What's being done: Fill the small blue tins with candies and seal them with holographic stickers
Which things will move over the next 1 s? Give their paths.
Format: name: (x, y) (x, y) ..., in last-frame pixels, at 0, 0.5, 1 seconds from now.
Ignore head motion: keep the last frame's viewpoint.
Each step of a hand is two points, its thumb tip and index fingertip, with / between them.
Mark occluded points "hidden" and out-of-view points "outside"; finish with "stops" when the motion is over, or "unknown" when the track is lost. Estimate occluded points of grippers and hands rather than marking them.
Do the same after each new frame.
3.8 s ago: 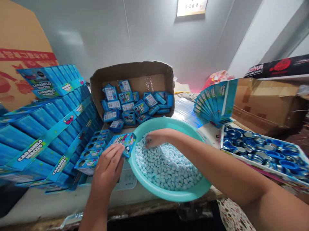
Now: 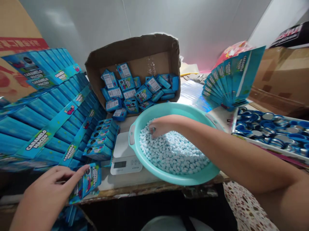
small blue candy tin: (86, 183) (95, 165) (100, 162)
left hand: (86, 169)/(77, 177) (91, 175)/(82, 162) (104, 168)/(89, 165)

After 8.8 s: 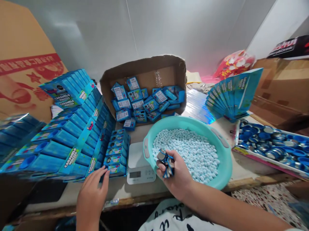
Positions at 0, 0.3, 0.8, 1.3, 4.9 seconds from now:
handful of round blue metal lids: (166, 164) (166, 163) (166, 164) (165, 168) (167, 174)
left hand: (110, 174)/(108, 170) (113, 174)/(109, 170) (110, 176)/(109, 170) (150, 178)/(146, 159) (107, 155)/(109, 157)
right hand: (165, 150)/(167, 157) (164, 151)/(166, 157) (164, 151)/(167, 159) (162, 155)/(162, 160) (161, 163)/(166, 178)

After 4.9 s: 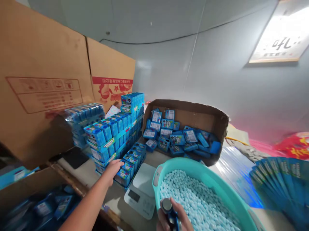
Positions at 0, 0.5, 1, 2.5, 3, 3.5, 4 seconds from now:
handful of round blue metal lids: (170, 214) (170, 223) (171, 225) (160, 207) (158, 209) (162, 207) (166, 206)
left hand: (124, 157)/(124, 160) (123, 156)/(123, 156) (123, 156)/(123, 157) (132, 160)/(130, 157) (132, 161)/(130, 158) (168, 222)/(183, 228) (157, 213)/(160, 197)
right hand: (169, 195)/(167, 217) (170, 201)/(165, 215) (169, 202)/(166, 218) (156, 184)/(151, 190) (156, 185)/(153, 192) unknown

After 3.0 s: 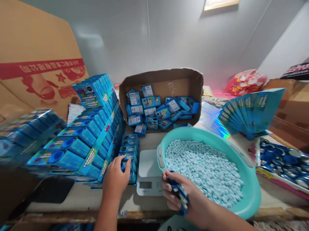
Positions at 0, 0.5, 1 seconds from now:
handful of round blue metal lids: (179, 194) (181, 190) (183, 186)
left hand: (129, 159)/(127, 157) (195, 203)/(210, 200) (179, 197)/(177, 184)

